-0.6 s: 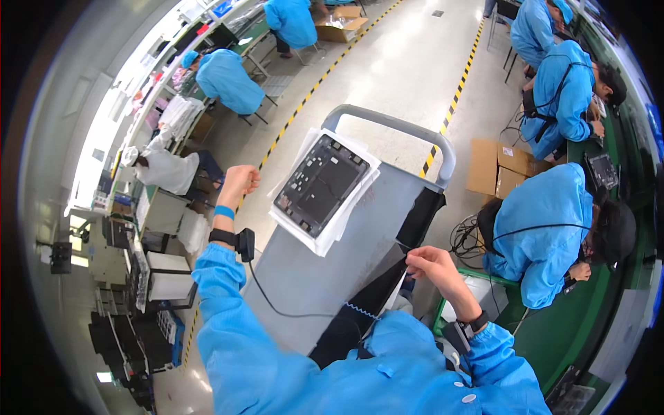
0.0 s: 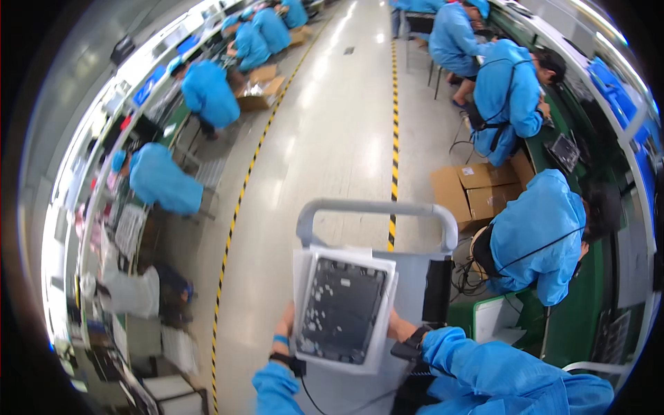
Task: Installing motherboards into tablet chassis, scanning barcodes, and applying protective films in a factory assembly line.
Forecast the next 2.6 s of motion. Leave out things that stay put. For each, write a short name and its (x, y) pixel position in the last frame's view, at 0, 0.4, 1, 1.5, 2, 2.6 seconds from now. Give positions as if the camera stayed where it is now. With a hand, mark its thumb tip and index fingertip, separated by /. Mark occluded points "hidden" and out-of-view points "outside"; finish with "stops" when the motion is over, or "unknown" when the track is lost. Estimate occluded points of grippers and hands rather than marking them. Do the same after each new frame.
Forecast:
stack of tablet chassis with white foam sheets: (341, 309) (345, 314) (351, 336) (360, 341) (403, 329) (528, 373)
left hand: (298, 304)/(306, 303) (301, 313)/(314, 311) (330, 360)/(337, 354) (329, 381)/(338, 376) (347, 329)/(358, 333) (524, 310)/(515, 317)
right hand: (379, 286)/(363, 292) (391, 288)/(376, 287) (393, 300)/(382, 301) (410, 324)/(403, 317) (476, 335)/(472, 319) (541, 395)/(545, 378)

